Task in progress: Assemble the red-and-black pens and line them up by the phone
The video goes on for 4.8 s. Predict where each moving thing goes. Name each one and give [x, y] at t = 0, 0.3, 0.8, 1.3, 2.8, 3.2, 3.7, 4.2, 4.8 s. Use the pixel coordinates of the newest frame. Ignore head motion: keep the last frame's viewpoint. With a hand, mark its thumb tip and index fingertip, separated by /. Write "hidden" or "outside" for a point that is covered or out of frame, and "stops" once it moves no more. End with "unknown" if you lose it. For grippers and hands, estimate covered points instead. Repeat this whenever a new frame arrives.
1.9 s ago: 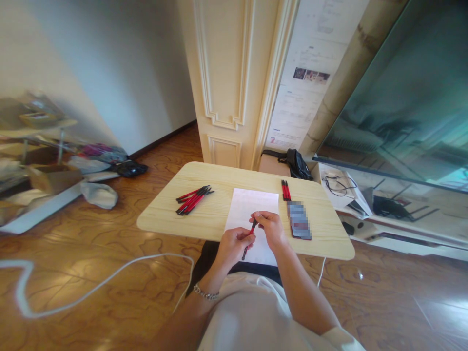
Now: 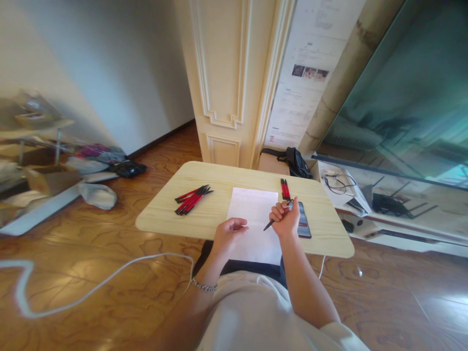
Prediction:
red-and-black pen: [279, 215] [279, 214] [284, 209] [272, 203] [272, 207] [281, 203] [282, 207] [280, 207] [266, 202]
left hand: [248, 229]/[246, 223] [248, 225]/[248, 220] [253, 220]/[257, 216] [253, 221]/[256, 215] [253, 221]/[256, 215] [253, 221]/[257, 215] [252, 223]/[255, 217] [252, 226]/[255, 221] [264, 224]/[266, 218]
right hand: [295, 198]/[285, 208] [295, 198]/[288, 207] [293, 193]/[282, 199] [274, 198]/[269, 201] [264, 208]/[263, 209] [274, 197]/[273, 200] [299, 196]/[282, 207] [297, 196]/[280, 201] [283, 197]/[281, 197]

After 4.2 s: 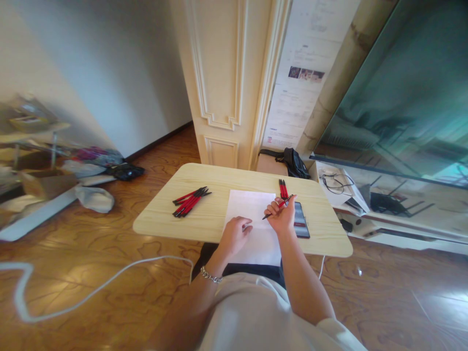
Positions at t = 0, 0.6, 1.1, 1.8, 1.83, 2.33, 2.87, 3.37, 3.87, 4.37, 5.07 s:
red-and-black pen: [279, 208] [264, 203] [249, 213] [256, 217] [256, 217] [291, 189] [290, 189] [287, 189] stops
left hand: [251, 227]/[253, 223] [263, 225]/[264, 219] [246, 211]/[248, 208] [256, 215]/[260, 213] [257, 215]/[260, 213] [259, 220]/[261, 217] [253, 223]/[255, 219] [253, 224]/[254, 219] [252, 224]/[253, 219] [199, 209]/[200, 209] [194, 207]/[193, 210]
right hand: [295, 196]/[278, 202] [281, 198]/[279, 198] [262, 221]/[260, 216] [261, 224]/[258, 222] [261, 224]/[259, 222] [290, 192]/[290, 192] [291, 183]/[294, 181] [288, 186]/[291, 185] unknown

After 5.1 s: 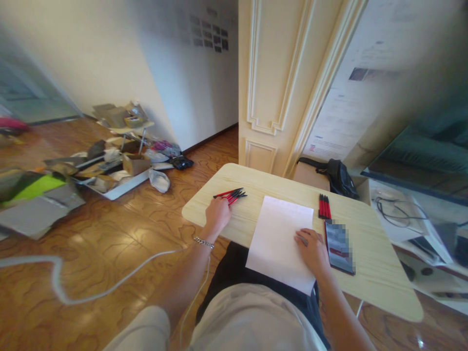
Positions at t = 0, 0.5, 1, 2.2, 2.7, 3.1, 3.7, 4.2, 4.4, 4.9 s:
red-and-black pen (barrel): [230, 200] [251, 212] [278, 226] [281, 231] [280, 231] [283, 232] [284, 234] [283, 242] [284, 240] [283, 249]
left hand: [232, 205]/[230, 207] [251, 216]/[250, 217] [278, 232]/[274, 233] [270, 232]/[267, 236] [267, 231]/[265, 238] [269, 231]/[267, 237] [281, 231]/[284, 233] [288, 237]/[285, 237] [290, 238]/[285, 238] [286, 237]/[287, 250]
right hand: [299, 237]/[296, 233] [298, 236]/[296, 232] [299, 235]/[297, 231] [301, 232]/[298, 229] [278, 217]/[287, 221] [279, 217]/[286, 219] [287, 217]/[283, 224] [291, 223]/[284, 219] [289, 219]/[283, 220] [292, 221]/[283, 224]

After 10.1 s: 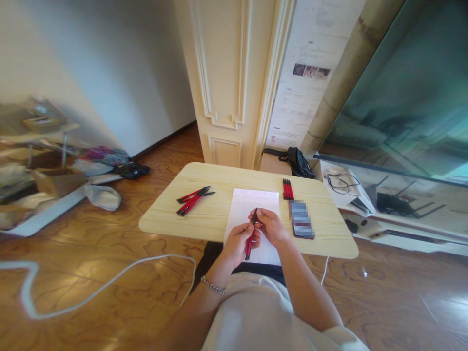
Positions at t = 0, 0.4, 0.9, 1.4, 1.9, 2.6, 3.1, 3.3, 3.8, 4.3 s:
black pen grip tip: hidden [256, 213] [260, 202] [251, 211] stops
right hand: [259, 211]/[253, 215] [261, 207]/[254, 209] [263, 195]/[259, 197] [252, 209]/[255, 211] [250, 207]/[253, 209] [254, 204]/[251, 212] [254, 207]/[254, 213] [257, 200]/[257, 207] [253, 211]/[257, 214] [255, 206]/[257, 212]

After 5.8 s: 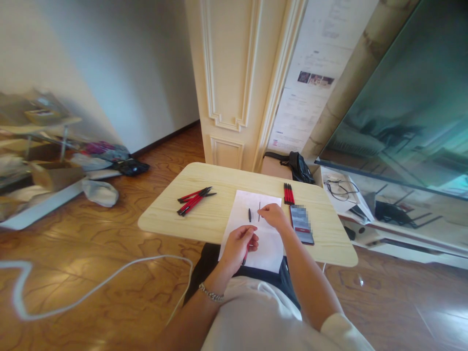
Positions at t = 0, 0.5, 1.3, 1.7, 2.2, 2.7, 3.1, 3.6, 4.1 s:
red-and-black pen (barrel): [247, 249] [246, 248] [249, 246] [253, 243] [253, 245] [254, 245] [253, 242] [253, 238] [254, 234]
right hand: [259, 211]/[261, 218] [258, 216]/[262, 218] [257, 228]/[253, 227] [260, 228]/[254, 228] [260, 229]/[254, 228] [263, 219]/[261, 219] [264, 217]/[261, 218] [265, 216]/[263, 215] [257, 234]/[258, 231]

